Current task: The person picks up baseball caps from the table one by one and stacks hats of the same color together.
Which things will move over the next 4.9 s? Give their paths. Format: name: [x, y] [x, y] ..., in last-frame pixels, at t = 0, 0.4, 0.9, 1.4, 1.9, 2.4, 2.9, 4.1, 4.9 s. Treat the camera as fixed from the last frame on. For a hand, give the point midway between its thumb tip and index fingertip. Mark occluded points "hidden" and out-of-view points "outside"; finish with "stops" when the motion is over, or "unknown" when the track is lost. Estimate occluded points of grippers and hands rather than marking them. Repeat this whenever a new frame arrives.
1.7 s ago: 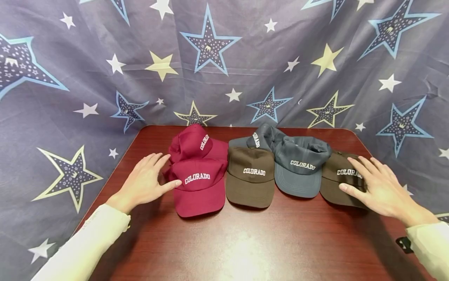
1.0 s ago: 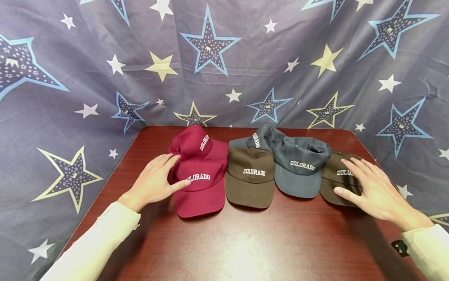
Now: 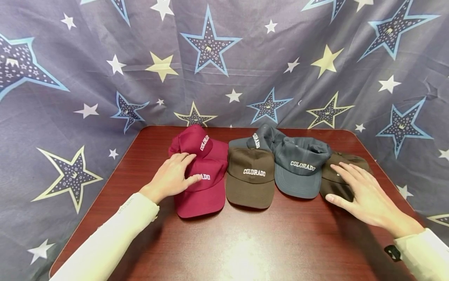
maroon Colorado cap: [201, 186] [201, 186] [200, 187] [199, 190] [194, 200] [190, 212] [183, 215] stops
left hand: [194, 166] [195, 167] [195, 167] [193, 169] [188, 177] [186, 187] [180, 189] [181, 171] [184, 143]
right hand: [321, 181] [317, 182] [313, 183] [312, 183] [311, 184] [309, 185] [308, 186] [305, 187] [304, 188]

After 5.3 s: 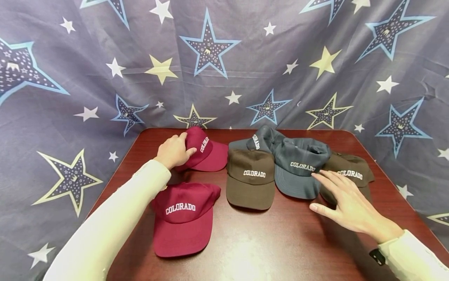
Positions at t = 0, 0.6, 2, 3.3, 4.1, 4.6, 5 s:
maroon Colorado cap: [200, 150] [200, 150] [199, 153] [186, 150] [183, 171] [180, 190] [182, 204]
left hand: [185, 142] [184, 145] [179, 144] [164, 130] [164, 145] [163, 161] [164, 175]

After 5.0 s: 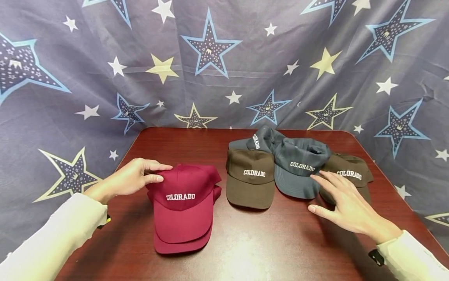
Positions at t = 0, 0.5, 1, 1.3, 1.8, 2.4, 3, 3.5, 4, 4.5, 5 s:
brown Colorado cap: [250, 179] [250, 179] [250, 179] [250, 179] [250, 179] [250, 179] [250, 179] [250, 179] [247, 179] [248, 183] [246, 187]
left hand: [164, 174] [169, 179] [172, 178] [173, 178] [171, 177] [173, 166] stops
right hand: [304, 191] [303, 191] [301, 191] [300, 191] [295, 186] [280, 179] [261, 172] [249, 167] [245, 165] [246, 166] [247, 170]

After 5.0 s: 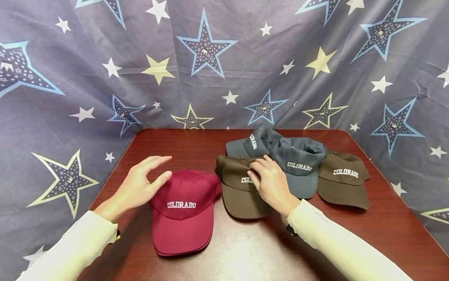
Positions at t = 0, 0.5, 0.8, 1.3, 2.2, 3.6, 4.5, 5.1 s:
brown Colorado cap: [243, 187] [248, 203] [248, 210] [251, 210] stops
left hand: [167, 166] [167, 165] [167, 165] [166, 165] [164, 167] [153, 171] [149, 178] [149, 177]
right hand: [244, 170] [246, 184] [246, 191] [247, 191] [258, 179] [330, 153] [334, 161] [338, 160]

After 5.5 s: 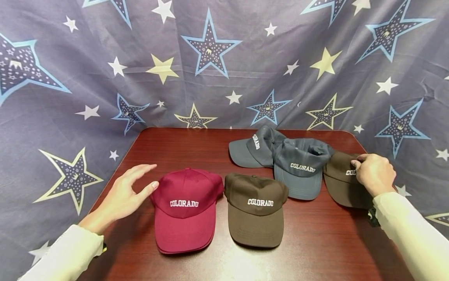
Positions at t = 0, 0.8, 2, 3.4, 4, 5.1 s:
brown Colorado cap: [348, 180] [364, 168] [326, 165] [265, 186] [252, 200] [253, 205]
right hand: [348, 159] [372, 148] [332, 141] [266, 164] [253, 181] [248, 186]

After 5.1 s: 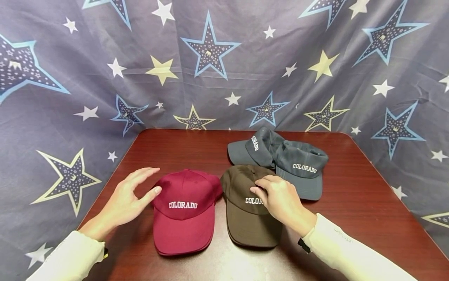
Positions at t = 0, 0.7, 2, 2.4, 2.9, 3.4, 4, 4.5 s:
blue-gray Colorado cap: [301, 169] [301, 169] [300, 170] [301, 171] [302, 172] [309, 171] [319, 179] [322, 192]
left hand: [156, 179] [161, 178] [183, 176] stops
right hand: [247, 186] [260, 174] [299, 153] [299, 155] [301, 154] [311, 153] [322, 160] [323, 173]

